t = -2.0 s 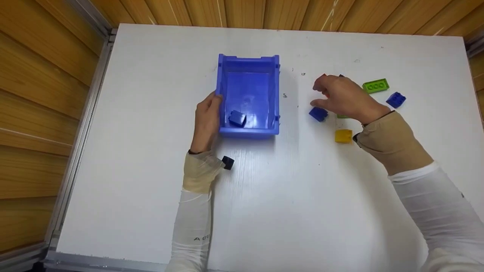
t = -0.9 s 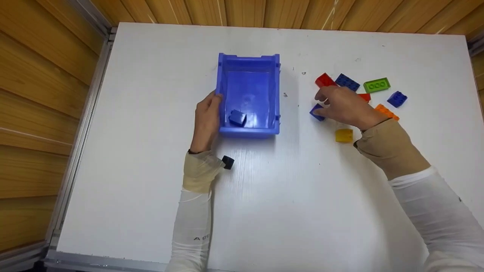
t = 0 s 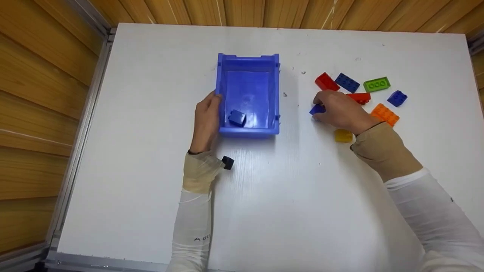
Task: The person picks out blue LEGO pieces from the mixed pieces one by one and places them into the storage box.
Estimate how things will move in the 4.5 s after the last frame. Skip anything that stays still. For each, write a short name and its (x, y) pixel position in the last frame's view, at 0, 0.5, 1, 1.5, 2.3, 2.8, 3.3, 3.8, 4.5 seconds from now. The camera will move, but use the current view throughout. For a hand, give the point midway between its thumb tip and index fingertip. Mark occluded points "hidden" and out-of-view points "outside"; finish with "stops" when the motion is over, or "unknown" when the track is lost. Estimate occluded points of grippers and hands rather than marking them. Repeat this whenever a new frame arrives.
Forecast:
small square blue LEGO brick: (318, 110) (317, 110) (316, 110) (316, 110) (316, 110) (315, 110) (316, 107) (317, 100) (311, 92)
right hand: (317, 114) (317, 114) (317, 114) (317, 114) (317, 114) (316, 114) (317, 111) (316, 105) (311, 95)

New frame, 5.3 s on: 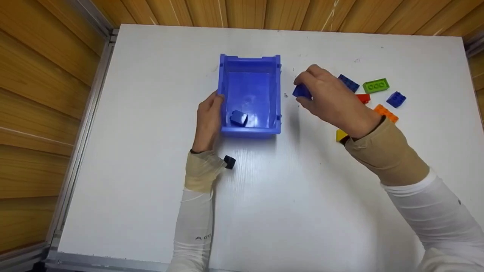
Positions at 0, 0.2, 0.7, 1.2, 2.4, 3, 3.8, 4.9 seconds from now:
small square blue LEGO brick: (302, 91) (298, 91) (289, 91) (277, 91) (262, 104) (257, 108) (254, 113) (252, 120)
right hand: (301, 95) (298, 95) (289, 95) (278, 95) (262, 110) (258, 111) (257, 116) (255, 116)

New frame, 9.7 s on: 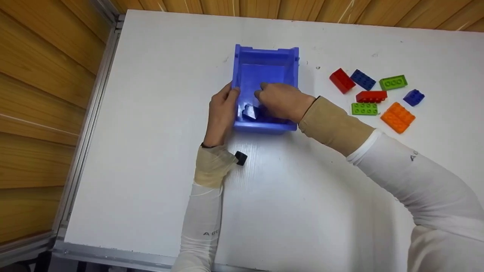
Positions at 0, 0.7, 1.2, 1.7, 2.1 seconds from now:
right hand: (266, 105) (272, 100) (279, 95) (293, 88) (303, 82)

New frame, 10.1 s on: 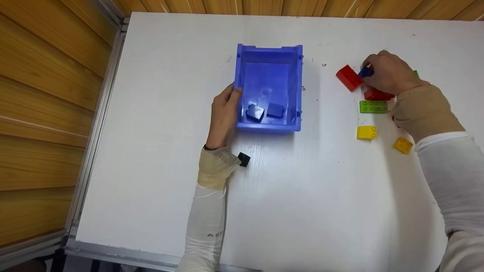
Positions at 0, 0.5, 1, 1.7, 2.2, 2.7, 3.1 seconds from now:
long dark blue LEGO brick: (368, 73) (369, 73) (370, 73) (370, 69) (365, 65) (360, 63) (352, 61)
right hand: (371, 78) (371, 78) (372, 78) (372, 73) (368, 69) (364, 65) (357, 65)

